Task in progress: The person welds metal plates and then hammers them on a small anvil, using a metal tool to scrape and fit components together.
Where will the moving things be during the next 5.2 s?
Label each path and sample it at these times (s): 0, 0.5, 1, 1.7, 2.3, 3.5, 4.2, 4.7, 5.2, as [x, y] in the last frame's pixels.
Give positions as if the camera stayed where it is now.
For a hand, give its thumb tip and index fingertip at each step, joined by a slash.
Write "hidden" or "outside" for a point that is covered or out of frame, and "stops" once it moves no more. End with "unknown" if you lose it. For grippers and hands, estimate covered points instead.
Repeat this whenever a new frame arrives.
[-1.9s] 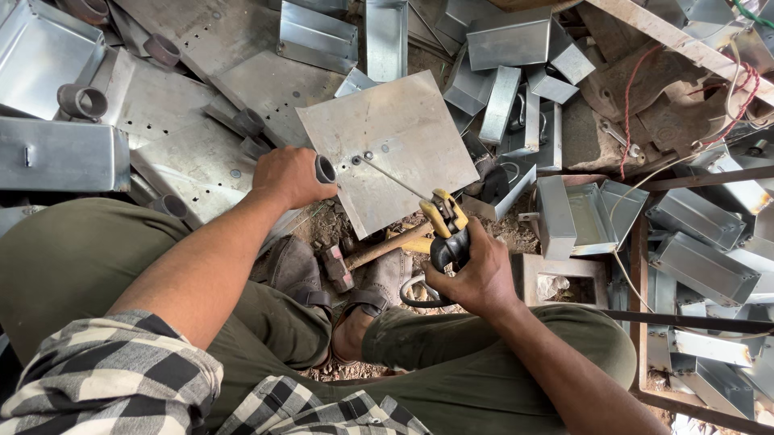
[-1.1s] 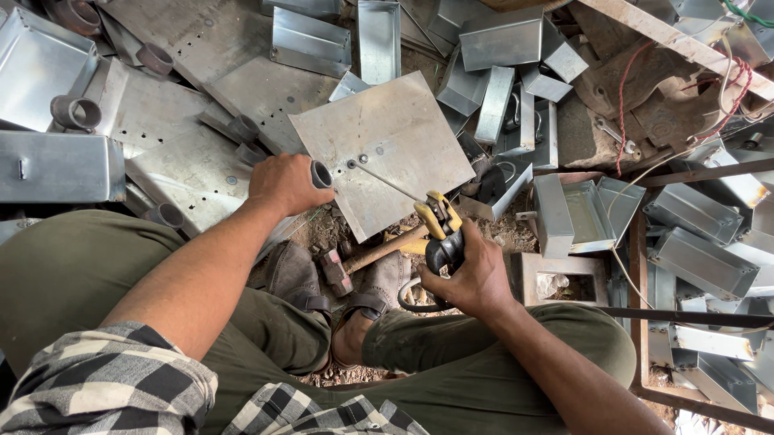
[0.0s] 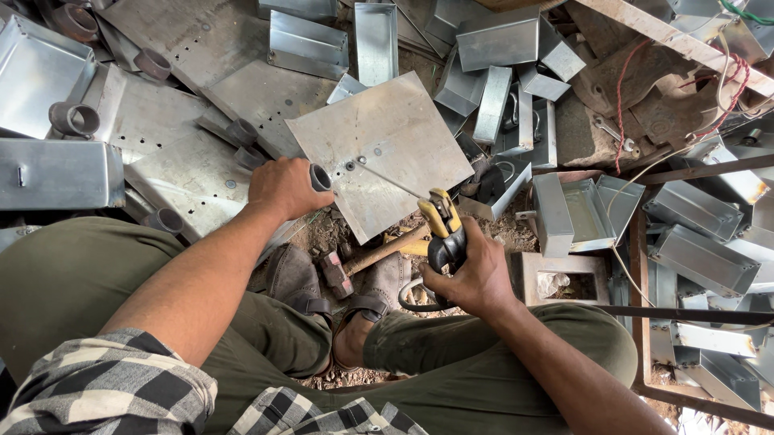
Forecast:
left hand: [330, 198]/[309, 187] [331, 197]/[309, 189] [331, 195]/[311, 188] [333, 196]/[312, 187] [333, 197]/[314, 184] [327, 197]/[303, 182] [334, 194]/[314, 184] [335, 195]/[313, 185] [317, 184]/[309, 173]

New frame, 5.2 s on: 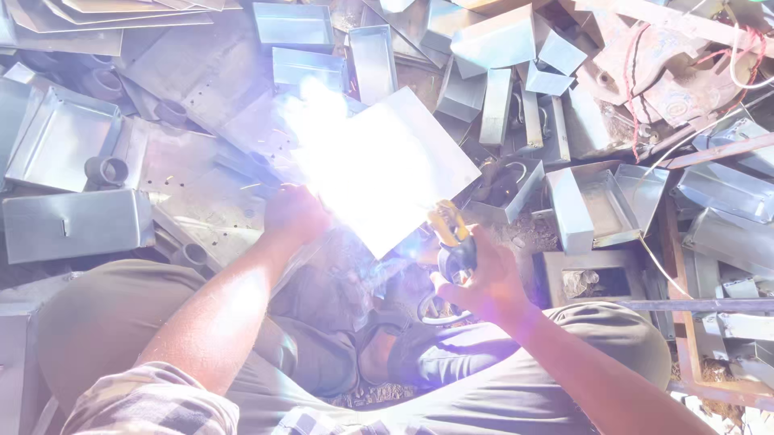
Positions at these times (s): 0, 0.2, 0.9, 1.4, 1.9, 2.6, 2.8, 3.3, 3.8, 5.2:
yellow and black welding electrode holder: [453, 240] [481, 233] [459, 241] stops
left hand: [326, 207]/[317, 196] [344, 214]/[327, 205] [343, 214]/[324, 208] [343, 216]/[324, 209] [344, 217]/[327, 206] [343, 215]/[323, 207] [347, 217]/[320, 199] [345, 215]/[325, 206] stops
right hand: [438, 279]/[455, 247] [449, 267]/[477, 225] [443, 279]/[466, 240] [441, 278]/[464, 244] [441, 277]/[464, 235] [438, 278]/[461, 246] [442, 285]/[458, 251] [440, 277]/[465, 246] stops

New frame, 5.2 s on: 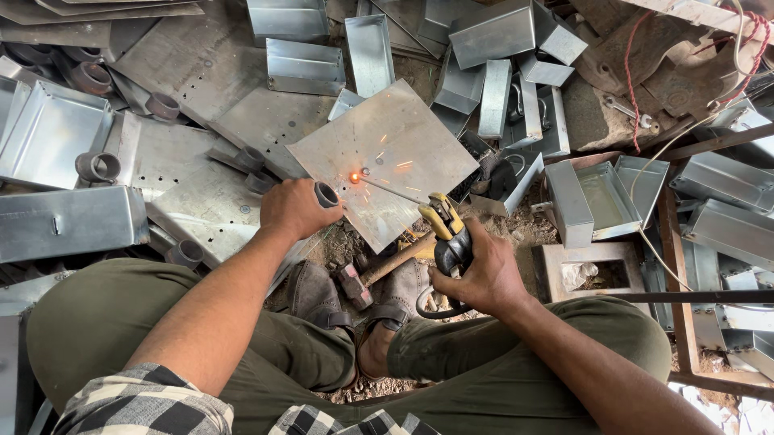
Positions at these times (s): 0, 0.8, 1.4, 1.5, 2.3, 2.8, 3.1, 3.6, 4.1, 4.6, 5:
yellow and black welding electrode holder: [450, 236] [456, 228] [490, 204] [482, 212] [455, 231] [469, 224] [459, 229] [455, 233] [462, 228] [454, 232] [453, 228]
left hand: [338, 210]/[321, 204] [339, 214]/[319, 208] [338, 212]/[314, 202] [338, 212]/[317, 199] [342, 213]/[320, 202] [343, 210]/[323, 199] [343, 212]/[323, 200] [343, 212]/[320, 204] [342, 211]/[320, 201] [342, 211]/[319, 201] [340, 209]/[313, 190]
right hand: [433, 271]/[456, 240] [444, 268]/[463, 234] [459, 240]/[482, 216] [454, 249]/[481, 219] [439, 268]/[459, 241] [444, 264]/[473, 232] [440, 266]/[464, 238] [440, 269]/[462, 240] [442, 265]/[468, 239] [437, 268]/[459, 238] [435, 265]/[464, 244]

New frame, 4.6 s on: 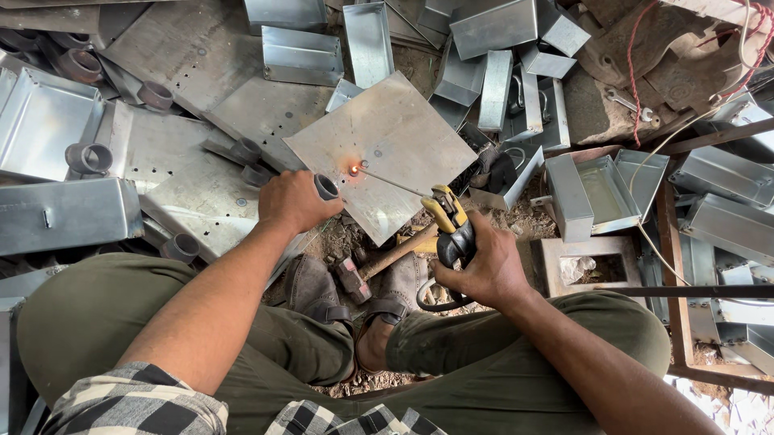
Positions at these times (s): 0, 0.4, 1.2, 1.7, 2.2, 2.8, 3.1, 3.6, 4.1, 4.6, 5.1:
yellow and black welding electrode holder: [452, 227] [451, 223] [454, 227] [460, 226] [454, 227] [466, 220] [455, 226] [453, 228] [457, 225] [453, 229] [511, 202]
right hand: [435, 264]/[458, 233] [433, 260]/[462, 240] [439, 264]/[459, 234] [436, 262]/[463, 231] [437, 263]/[459, 233] [442, 256]/[470, 228] [437, 263]/[461, 236] [436, 265]/[460, 239] [437, 263]/[462, 236] [436, 265]/[458, 236] [479, 229]/[511, 200]

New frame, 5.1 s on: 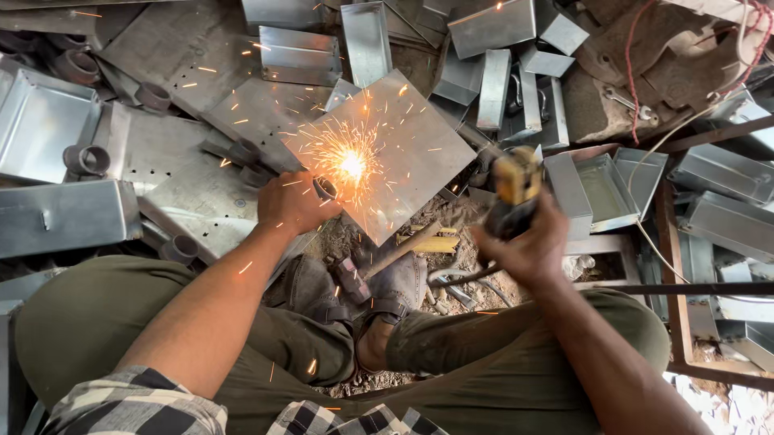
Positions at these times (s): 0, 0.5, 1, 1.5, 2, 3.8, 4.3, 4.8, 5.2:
yellow and black welding electrode holder: [513, 197] outside [594, 425] [577, 424] outside hidden hidden hidden hidden
wooden-handled hammer: [380, 262] [380, 262] [380, 262] [380, 262] [380, 262] [376, 191] [625, 50] [517, 71] [376, 181]
square metal plate with pipe socket: [380, 155] [368, 142] [352, 131] [375, 135] [379, 144] [368, 150] stops
left hand: [342, 204]/[324, 192] [330, 189]/[305, 186] [293, 185]/[278, 190] [318, 189]/[305, 186] [339, 198]/[314, 193] [329, 209]/[305, 203] [331, 211]/[311, 205] [329, 210]/[306, 200] [328, 210]/[311, 206]
right hand: [481, 225]/[513, 195] [711, 297]/[762, 292] [601, 410]/[592, 408] [588, 413]/[578, 412] [760, 353]/[744, 332] [378, 203]/[397, 217] [498, 99]/[490, 116] [503, 119]/[506, 118] [411, 180]/[418, 189]

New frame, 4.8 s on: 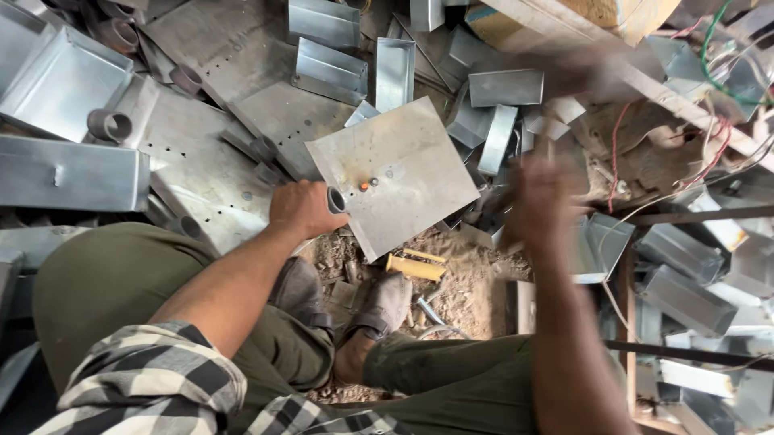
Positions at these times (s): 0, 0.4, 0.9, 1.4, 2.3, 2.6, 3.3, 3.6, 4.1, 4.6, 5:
wooden-handled hammer: [544, 139] [396, 202] [686, 116] [420, 170] [525, 135] [659, 139] [708, 135] [382, 211] [679, 123] [604, 85] [377, 198]
left hand: [347, 218]/[325, 204] [346, 218]/[329, 210] [344, 218]/[324, 207] [348, 220]/[325, 207] [345, 210]/[323, 199] [342, 216]/[321, 203] [339, 214]/[320, 201] [334, 218]/[311, 208] [338, 216]/[315, 203] [329, 212]/[312, 199] [328, 213]/[312, 202]
right hand: [522, 175]/[524, 175] [426, 209]/[430, 218] [656, 95]/[636, 93] [414, 206]/[426, 223] [505, 175]/[508, 194] [510, 156]/[507, 168] [568, 157]/[562, 143] [399, 236]/[410, 236] [495, 195]/[515, 160] [568, 153]/[561, 156] [381, 228]/[400, 236]

